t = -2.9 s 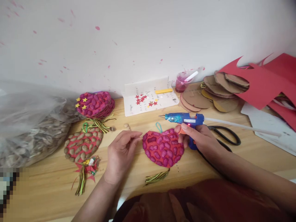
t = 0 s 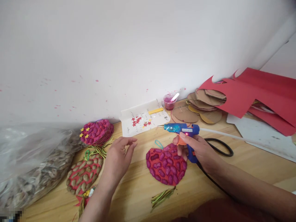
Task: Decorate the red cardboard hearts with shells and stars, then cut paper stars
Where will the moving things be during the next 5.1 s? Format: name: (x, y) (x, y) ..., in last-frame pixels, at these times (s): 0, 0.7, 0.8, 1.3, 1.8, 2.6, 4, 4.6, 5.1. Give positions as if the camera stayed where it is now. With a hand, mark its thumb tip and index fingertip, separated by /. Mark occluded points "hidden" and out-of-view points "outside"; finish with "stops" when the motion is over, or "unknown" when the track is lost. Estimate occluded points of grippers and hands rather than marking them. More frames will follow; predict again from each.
blue hot glue gun: (185, 130) (189, 127) (189, 127) (189, 126) (189, 126) (188, 128) (187, 128) (186, 129) (180, 135)
small yellow paper star: hidden hidden hidden hidden hidden hidden hidden (161, 140) (172, 154)
left hand: (135, 143)/(135, 141) (143, 124)/(144, 124) (140, 125)/(143, 126) (140, 126)/(146, 124) (139, 126)/(147, 123) (138, 125)/(145, 122) (148, 119)/(148, 120) (160, 139)/(155, 135) (166, 169)/(174, 163)
right hand: (179, 132)/(176, 144) (183, 129)/(178, 140) (183, 128)/(178, 140) (184, 129)/(179, 139) (183, 129)/(179, 140) (182, 130)/(178, 141) (181, 129)/(177, 140) (178, 133)/(178, 140) (172, 147)/(172, 148)

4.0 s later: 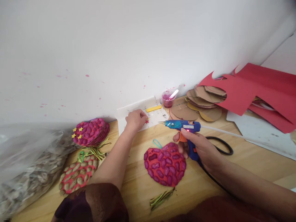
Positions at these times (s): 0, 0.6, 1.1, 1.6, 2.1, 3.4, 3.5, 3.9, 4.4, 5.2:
blue hot glue gun: (186, 126) (186, 128) (180, 135) (181, 136) (181, 137) (180, 136) (181, 137) (179, 137) (179, 138) (175, 143)
small yellow paper star: hidden (159, 140) (171, 154) (172, 155) (168, 153) (168, 156) (168, 156) (166, 157) (167, 157) (143, 154)
left hand: (146, 117)/(145, 118) (158, 140)/(153, 135) (165, 171)/(173, 165) (163, 169)/(175, 164) (167, 158)/(161, 147) (166, 156)/(162, 147) (168, 158)/(162, 146) (166, 158)/(161, 147) (167, 161)/(161, 146) (143, 158)/(139, 144)
right hand: (181, 128)/(176, 140) (178, 133)/(177, 140) (172, 147)/(171, 148) (172, 152)/(171, 148) (170, 152)/(171, 147) (168, 152)/(169, 147) (168, 153)/(169, 147) (166, 155)/(170, 152) (167, 155)/(169, 149) (168, 153)/(171, 161)

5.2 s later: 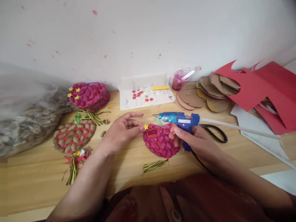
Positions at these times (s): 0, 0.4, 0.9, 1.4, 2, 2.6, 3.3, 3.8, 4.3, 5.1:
blue hot glue gun: (183, 121) (176, 139) (174, 142) (172, 142) (172, 141) (172, 141) (172, 140) (172, 140) (171, 141) (185, 123)
right hand: (174, 128)/(173, 137) (172, 148)/(165, 144) (170, 151)/(166, 147) (170, 152)/(166, 145) (169, 151)/(165, 148) (169, 153)/(165, 148) (169, 151)/(164, 148) (169, 151)/(165, 148) (168, 151)/(164, 148) (181, 127)/(175, 136)

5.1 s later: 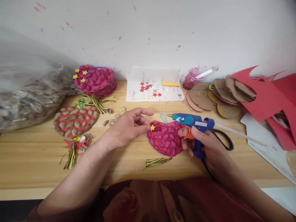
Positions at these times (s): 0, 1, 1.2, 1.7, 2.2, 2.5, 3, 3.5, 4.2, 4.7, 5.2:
blue hot glue gun: (197, 123) (200, 124) (200, 124) (200, 124) (199, 125) (199, 125) (198, 125) (198, 125) (201, 127) (218, 138) (283, 179)
small yellow paper star: (153, 128) (148, 135) (148, 135) (148, 135) (149, 134) (149, 134) (149, 135) (149, 134) stops
left hand: (151, 129)/(152, 116) (150, 137)/(146, 122) (150, 137)/(147, 122) (147, 134)/(145, 123) (137, 144)/(151, 136) (139, 143)/(150, 136) (138, 142)/(150, 133) (134, 145)/(152, 136) (137, 145)/(155, 136) (135, 142)/(154, 135) (133, 138)/(143, 131)
right hand: (191, 127)/(183, 136) (186, 130)/(183, 139) (186, 129)/(182, 139) (186, 129)/(183, 139) (184, 129)/(182, 141) (185, 130)/(183, 141) (184, 129)/(183, 141) (184, 130)/(182, 141) (185, 131)/(179, 138) (191, 133)/(184, 140) (231, 151)/(216, 148)

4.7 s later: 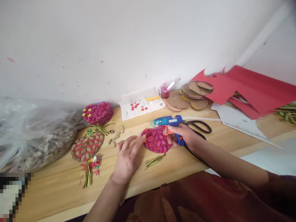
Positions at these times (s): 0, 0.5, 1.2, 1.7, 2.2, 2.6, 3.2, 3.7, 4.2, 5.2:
blue hot glue gun: (171, 122) (188, 125) (230, 141) (288, 141) (255, 138) (246, 121) (238, 118) (245, 120) (241, 119) (241, 119)
heart ornament with magenta shells: (157, 139) (157, 139) (157, 139) (157, 139) (157, 139) (157, 139) (157, 139) (157, 139) (157, 139) (149, 140)
small yellow paper star: (145, 137) (145, 137) (145, 137) (145, 137) (145, 137) (145, 137) (145, 137) (145, 137) (145, 137) (132, 135)
left hand: (134, 149)/(145, 137) (131, 145)/(137, 137) (126, 143)/(128, 134) (127, 142)/(128, 133) (127, 143)/(128, 134) (127, 142)/(128, 133) (128, 142)/(128, 134) (129, 144)/(129, 135) (128, 144)/(130, 135) (133, 149)/(132, 139)
right hand: (167, 127)/(166, 134) (190, 129)/(185, 131) (241, 180)/(230, 156) (289, 164)/(280, 155) (284, 155)/(258, 136) (268, 126)/(248, 119) (259, 124)/(240, 115) (266, 124)/(250, 115) (171, 154)/(166, 129) (157, 137)/(155, 122)

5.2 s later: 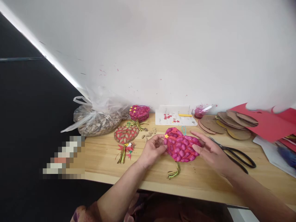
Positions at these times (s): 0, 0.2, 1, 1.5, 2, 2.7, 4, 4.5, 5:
heart ornament with magenta shells: (181, 146) (179, 143) (140, 110) (137, 109) (140, 110) stops
small yellow paper star: (166, 136) (165, 133) (128, 106) (128, 105) (131, 106) stops
yellow paper strip: (185, 115) (185, 115) (185, 115) (185, 115) (185, 115) (185, 115) (176, 127) (175, 131) (176, 134)
black scissors: (234, 154) (234, 154) (234, 154) (234, 154) (234, 154) (234, 154) (234, 154) (226, 149) (232, 148)
left hand: (169, 146)/(166, 139) (167, 142)/(165, 138) (138, 118)/(134, 117) (131, 109)/(132, 110) (133, 110)/(129, 112) (181, 140)/(185, 139) (173, 124)/(170, 123) (175, 129)/(172, 129) (177, 132)/(174, 130)
right hand: (191, 145)/(189, 133) (190, 140)/(184, 136) (182, 139)/(180, 144) (181, 141)/(180, 145) (182, 141)/(180, 145) (188, 122)/(186, 124) (179, 126)/(179, 128) (226, 153)/(224, 150) (238, 158)/(234, 148)

